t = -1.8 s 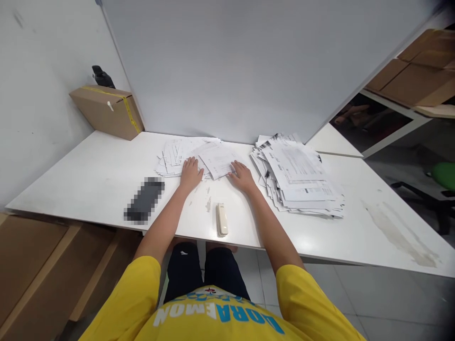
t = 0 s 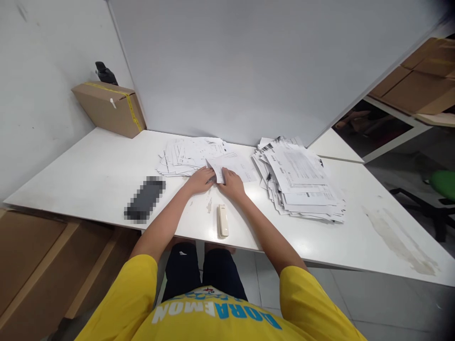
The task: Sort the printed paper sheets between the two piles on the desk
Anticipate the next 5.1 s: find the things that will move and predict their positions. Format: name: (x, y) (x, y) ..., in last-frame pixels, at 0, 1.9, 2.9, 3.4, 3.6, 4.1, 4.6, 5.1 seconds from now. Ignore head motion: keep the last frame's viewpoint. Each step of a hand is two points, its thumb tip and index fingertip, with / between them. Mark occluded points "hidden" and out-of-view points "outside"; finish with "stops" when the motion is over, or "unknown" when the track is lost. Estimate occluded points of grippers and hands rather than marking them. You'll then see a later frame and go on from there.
left hand: (213, 182)/(219, 176) (218, 173)/(209, 159) (213, 169)/(212, 167) (210, 168)/(202, 164) (211, 169)/(204, 166) (213, 170)/(210, 167) stops
right hand: (219, 182)/(222, 168) (214, 179)/(213, 171) (247, 167)/(257, 156) (246, 171)/(249, 169) stops

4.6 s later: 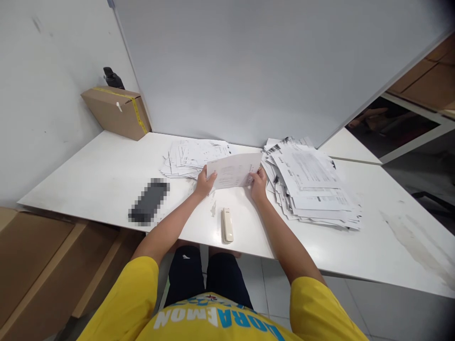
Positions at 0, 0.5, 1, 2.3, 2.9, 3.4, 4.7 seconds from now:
printed paper sheets: (233, 170) (234, 170) (234, 170) (234, 170) (245, 179) (235, 198) (265, 269)
left hand: (217, 172)/(215, 167) (217, 172)/(215, 167) (217, 172)/(215, 167) (218, 172)/(216, 167) (219, 176)/(217, 173) (208, 194)/(206, 190) (226, 251)/(222, 249)
right hand: (251, 174)/(254, 173) (250, 174)/(254, 173) (250, 174)/(254, 173) (251, 173)/(254, 172) (264, 182)/(268, 180) (270, 208)/(271, 203) (295, 272)/(292, 260)

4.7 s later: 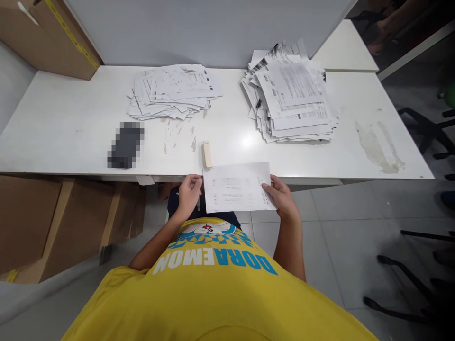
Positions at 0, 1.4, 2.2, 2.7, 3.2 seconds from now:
printed paper sheets: (238, 188) (241, 183) (292, 97) (287, 101) (288, 102)
cream stapler: (207, 154) (205, 153) (203, 165) (203, 163) (203, 158)
left hand: (203, 179)/(201, 180) (202, 169)/(210, 166) (214, 169)/(214, 151) (214, 168)/(213, 151) (169, 103)/(164, 89)
right hand: (261, 183)/(260, 176) (266, 179)/(265, 176) (299, 128)/(308, 123) (281, 125)/(297, 124) (294, 126)/(302, 131)

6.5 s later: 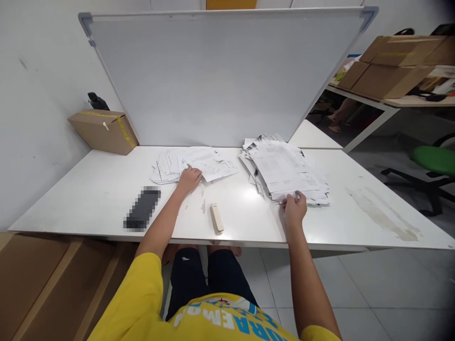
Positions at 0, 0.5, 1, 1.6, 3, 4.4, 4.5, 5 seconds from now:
smudged paper sheets with drawing: (215, 168) (213, 170) (215, 171) (215, 169) (221, 165) (227, 171) (227, 172) (266, 170)
left hand: (201, 175)/(202, 175) (201, 178)/(203, 174) (200, 176)/(203, 173) (200, 172)/(202, 176) (214, 177)/(214, 173) (204, 173)/(204, 176) (206, 172)/(205, 176) (210, 179)/(214, 184)

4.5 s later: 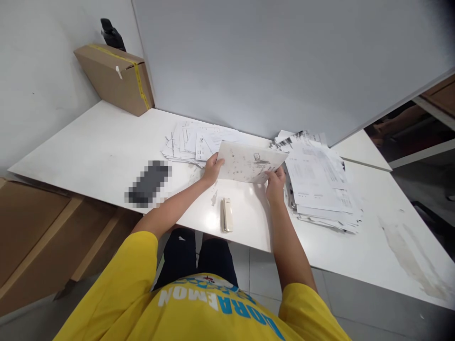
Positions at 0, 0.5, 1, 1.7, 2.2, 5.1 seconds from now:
smudged paper sheets with drawing: (249, 163) (300, 176) (252, 260) (268, 254) (268, 252) (331, 201)
left hand: (224, 157)/(222, 161) (229, 168)/(231, 173) (242, 223)/(247, 216) (243, 220)/(247, 219) (242, 221)/(243, 221) (166, 185)/(153, 168)
right hand: (266, 171)/(268, 165) (306, 196)/(306, 190) (279, 260)/(275, 251) (295, 265)/(290, 253) (295, 263)/(291, 252) (326, 235)/(339, 235)

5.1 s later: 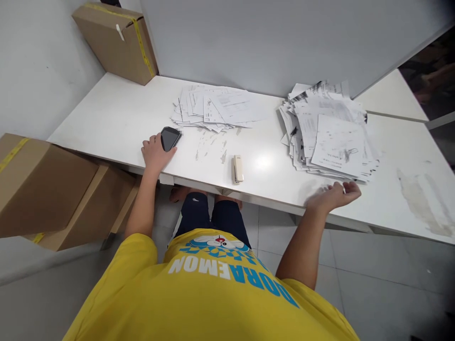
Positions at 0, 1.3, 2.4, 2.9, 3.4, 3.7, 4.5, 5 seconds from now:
white paper sheet with blank back: (236, 106) (236, 106) (236, 105) (235, 120) (251, 128) (269, 128) (279, 148) (275, 149)
paper sheet with small markings: (213, 111) (213, 111) (213, 111) (217, 126) (221, 124) stops
left hand: (176, 148)/(162, 134) (174, 147)/(158, 136) (164, 142)/(160, 137) (171, 144)/(155, 135) (169, 142)/(158, 133) (168, 142)/(158, 134) (174, 145)/(163, 135) (173, 147)/(162, 135)
right hand: (330, 184)/(343, 183) (334, 185)/(345, 178) (232, 120)/(232, 123) (251, 133)/(247, 140) (265, 133)/(264, 144) (286, 134)/(284, 145) (295, 160)/(292, 167) (290, 160)/(286, 167)

